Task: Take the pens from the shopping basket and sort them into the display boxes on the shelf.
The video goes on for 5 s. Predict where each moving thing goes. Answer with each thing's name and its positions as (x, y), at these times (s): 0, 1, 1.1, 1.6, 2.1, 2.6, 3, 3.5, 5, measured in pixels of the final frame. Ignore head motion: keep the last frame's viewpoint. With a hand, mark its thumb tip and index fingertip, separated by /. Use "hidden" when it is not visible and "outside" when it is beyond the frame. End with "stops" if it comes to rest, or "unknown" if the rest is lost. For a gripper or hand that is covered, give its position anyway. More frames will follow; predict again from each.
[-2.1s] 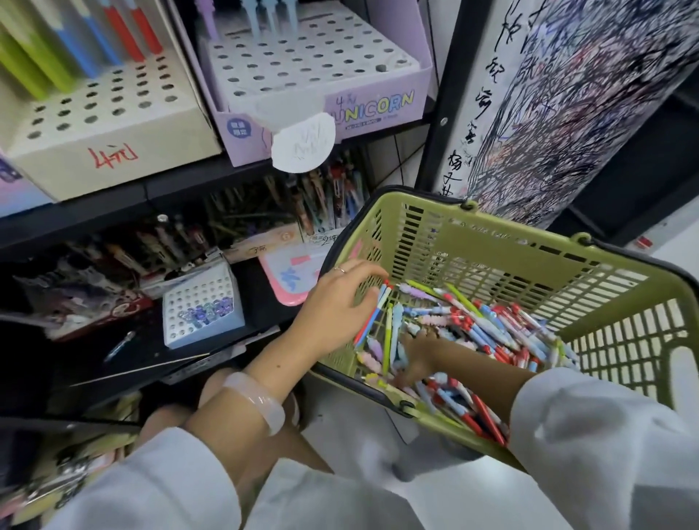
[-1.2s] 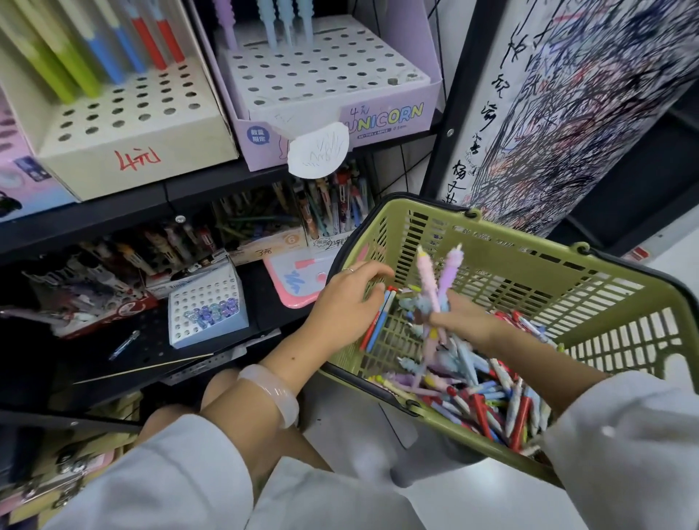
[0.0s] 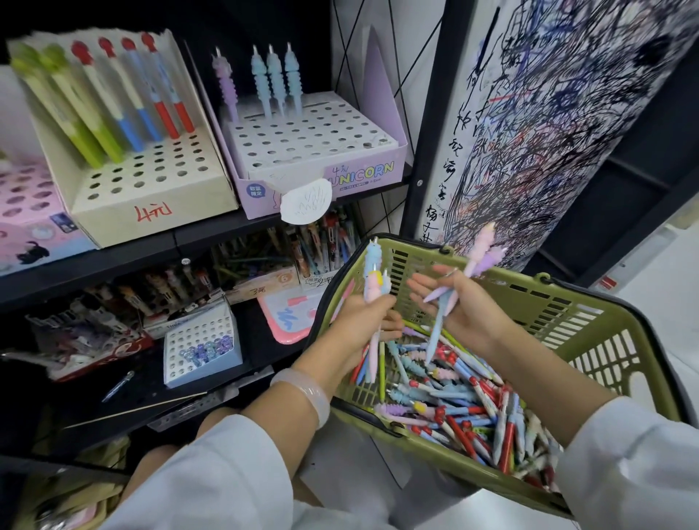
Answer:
bunch of pastel unicorn pens: (375, 306) (347, 283) (352, 283) (275, 263) (147, 240) (135, 165) (131, 124) (132, 128) (183, 122)
purple unicorn pen: hidden hidden hidden hidden hidden (152, 158) (239, 36) (243, 69) (215, 48)
pink unicorn pen: hidden hidden hidden hidden (133, 219) (135, 149) (139, 113) (136, 118) (193, 108)
pink unicorn pen: hidden hidden hidden hidden (124, 243) (127, 176) (132, 135) (128, 139) (180, 129)
blue unicorn pen: (372, 273) (326, 251) (322, 251) (238, 234) (75, 187) (71, 110) (84, 78) (87, 84) (139, 77)
left hand: (395, 299)/(397, 301) (371, 283)/(364, 270) (369, 271)/(366, 260) (306, 243)/(300, 229) (149, 200)/(159, 189) (150, 132)/(153, 118) (152, 105)/(154, 107) (151, 106)/(161, 108) (199, 99)/(198, 101)
right hand: (432, 280)/(426, 265) (399, 259)/(385, 266) (377, 266)/(367, 269) (293, 263)/(287, 206) (160, 178)/(138, 167) (149, 114)/(142, 94) outside (246, 42)/(252, 39) outside

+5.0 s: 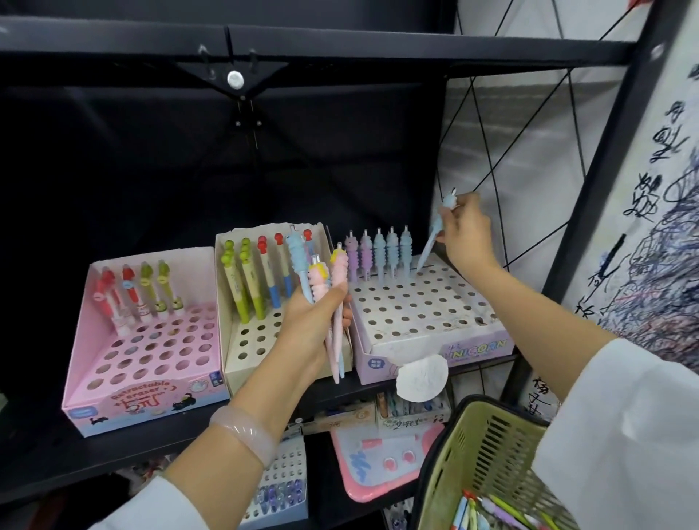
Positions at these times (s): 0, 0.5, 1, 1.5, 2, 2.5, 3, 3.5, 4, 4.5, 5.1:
bunch of pastel unicorn pens: (325, 301) (331, 303) (328, 307) (336, 307) (338, 304) (336, 308) (342, 298) (341, 292) (344, 293) (342, 295) (332, 274)
blue unicorn pen: (436, 231) (401, 246) (383, 261) stops
pink unicorn pen: (339, 295) (343, 296) (341, 300) (406, 236) (424, 235) (420, 249) stops
pink unicorn pen: (322, 306) (326, 308) (324, 312) (337, 312) (339, 310) (339, 313) (353, 309) (443, 231) (441, 233) (434, 247) (427, 248)
blue unicorn pen: hidden hidden hidden hidden hidden hidden hidden hidden hidden (349, 306) (368, 270)
blue unicorn pen: (301, 268) (308, 266) (303, 270) (319, 268) (324, 266) (323, 270) (336, 266) (337, 265) (341, 264) (340, 266) (334, 266)
left hand: (342, 284)/(340, 285) (347, 289)/(347, 286) (340, 295)/(343, 286) (353, 282)/(354, 284) (358, 282)/(355, 287) (351, 277)/(353, 291) (338, 274)/(352, 281) (347, 278)/(355, 281) (349, 280)/(360, 280) (350, 283)/(359, 279) (340, 276)/(348, 277)
right hand: (442, 206)/(446, 204) (407, 223)/(410, 223) (382, 253)/(391, 246) (424, 207)/(414, 219) (423, 215)/(429, 220) (418, 248)/(425, 242) (350, 275)/(355, 274) (460, 201)/(461, 206) (450, 200)/(452, 204) (440, 231)/(441, 232) (378, 233)/(368, 244)

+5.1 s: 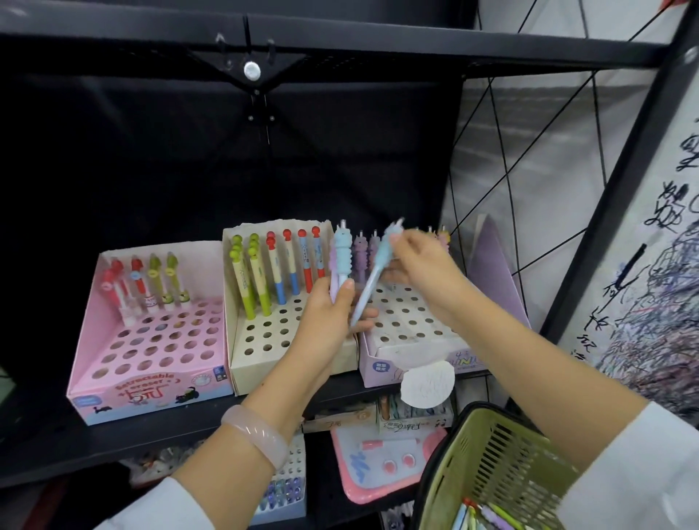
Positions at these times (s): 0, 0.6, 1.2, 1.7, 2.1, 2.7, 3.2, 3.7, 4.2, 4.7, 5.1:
blue unicorn pen: (377, 271) (414, 252) (409, 259) (405, 264) stops
blue unicorn pen: (343, 266) (342, 275) (354, 273) (428, 231) (423, 253) (416, 259) stops
purple unicorn pen: (334, 269) (328, 271) (338, 269) (333, 269) (330, 267) (345, 279) (373, 249) (371, 257) (361, 265) stops
left hand: (348, 276)/(357, 277) (336, 288)/(347, 292) (348, 285)/(358, 282) (337, 288)/(349, 286) (325, 279)/(343, 289) (346, 284)/(356, 285) (314, 310)/(318, 284) (311, 312)/(318, 287) (330, 326)/(339, 303) (485, 521)/(493, 499) outside/(492, 528)
right hand: (389, 233)/(378, 244) (412, 233)/(419, 235) (359, 256)/(354, 262) (437, 207)/(441, 207) (422, 242)/(430, 242) (336, 246)/(337, 261) (368, 231)/(375, 231) (366, 245)/(370, 259) (371, 278)/(370, 272) outside/(515, 526) outside

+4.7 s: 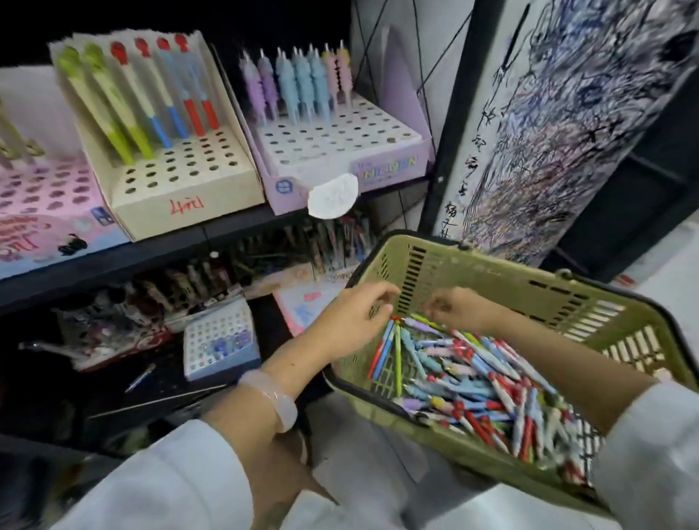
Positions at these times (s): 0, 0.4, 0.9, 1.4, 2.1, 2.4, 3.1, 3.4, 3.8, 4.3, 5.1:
bunch of assorted pens: hidden hidden hidden (437, 315) (405, 264) (337, 228) (74, 201) (22, 192) (11, 186) (26, 180) (192, 137)
blue and white pen with red top: hidden hidden hidden hidden (414, 285) (354, 254) (182, 41) (157, 67) (150, 64) (143, 90) (151, 82)
blue unicorn pen: hidden hidden hidden hidden (399, 210) (316, 167) (5, 127) outside outside outside (253, 56)
blue unicorn pen: hidden hidden hidden hidden (417, 219) (341, 179) (50, 135) outside outside (2, 110) (158, 59)
pink unicorn pen: hidden hidden hidden (422, 336) (400, 269) (330, 234) (72, 212) (18, 197) (4, 192) (18, 185) (179, 133)
red and light blue pen: hidden hidden hidden hidden hidden (345, 251) (109, 243) (63, 222) (50, 217) (58, 210) (209, 168)
left hand: (392, 300)/(400, 287) (388, 321)/(401, 311) (386, 319)/(399, 309) (444, 326)/(420, 287) (431, 259)/(427, 260) (363, 220)/(365, 221) (104, 183)/(117, 196) (52, 166)/(60, 169) (43, 164)/(53, 162) (52, 155)/(68, 160) (209, 111)/(223, 121)
right hand: (426, 312)/(423, 312) (426, 423)/(424, 381) (420, 414)/(413, 386) (423, 298)/(430, 290) (431, 186)/(396, 203) (364, 210)/(356, 203) (197, 16)/(198, 10) (158, 44)/(169, 35) (149, 40)/(162, 36) (144, 71)/(156, 63) (262, 3)/(262, 8)

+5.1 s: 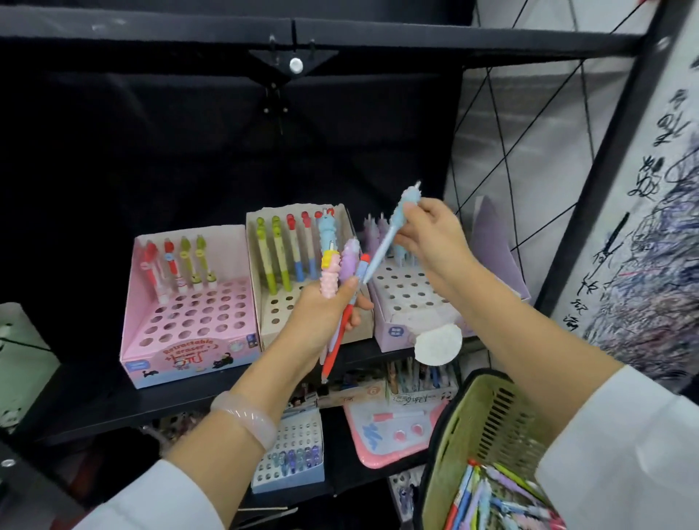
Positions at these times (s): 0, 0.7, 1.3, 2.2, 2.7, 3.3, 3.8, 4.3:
bunch of assorted pens: (337, 293) (342, 294) (344, 300) (337, 306) (340, 307) (323, 311) stops
blue unicorn pen: (390, 236) (414, 240) (410, 244) (406, 250) stops
blue unicorn pen: (328, 240) (333, 244) (338, 251) (426, 236) hidden hidden hidden hidden
purple unicorn pen: (347, 273) (350, 281) (353, 284) (343, 280) (346, 279) (398, 227) (395, 235) (387, 244)
pink unicorn pen: (329, 290) (333, 296) (336, 301) (326, 298) (329, 296) (311, 298) stops
red and light blue pen: (345, 317) (348, 321) (351, 323) (344, 322) (348, 321) (332, 319) stops
left hand: (353, 275)/(363, 283) (357, 286)/(368, 291) (361, 290)/(369, 296) (349, 287)/(364, 296) (353, 282)/(361, 281) (334, 284)/(345, 285) stops
right hand: (404, 204)/(400, 204) (410, 227)/(417, 222) (336, 244)/(331, 249) (423, 227)/(428, 224) (369, 242)/(364, 251) (400, 203)/(406, 205) (397, 217)/(403, 207) (387, 222)/(393, 206)

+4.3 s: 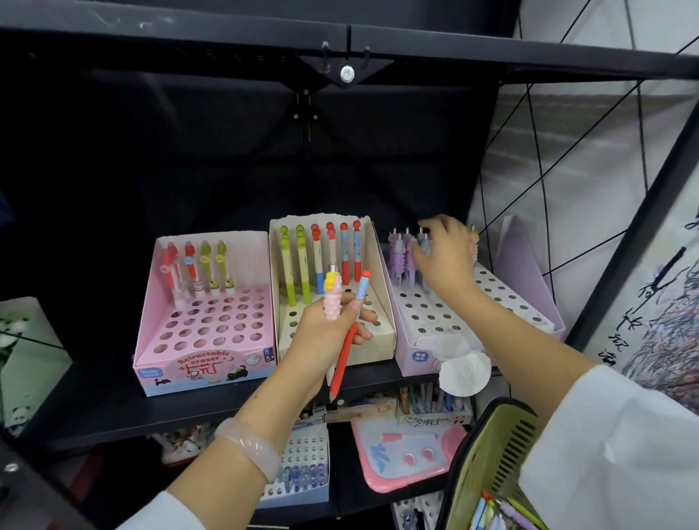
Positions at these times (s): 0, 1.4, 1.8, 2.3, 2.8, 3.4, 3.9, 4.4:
pink unicorn pen: (332, 310) (490, 243) (486, 248) stops
red and light blue pen: (349, 335) (394, 310) (387, 310) (364, 313) (364, 246) (345, 259) stops
left hand: (355, 298)/(366, 299) (391, 275)/(397, 274) (384, 277)/(387, 278) (363, 276)/(356, 279) (292, 288)/(293, 266) (337, 317)/(343, 297) (507, 498)/(517, 487) (501, 503)/(512, 500)
right hand: (414, 238)/(421, 221) (496, 223)/(501, 234) (491, 248)/(492, 248) (354, 263)/(362, 287) (370, 215)/(371, 226) (369, 258)/(365, 260) (544, 514)/(539, 525) outside

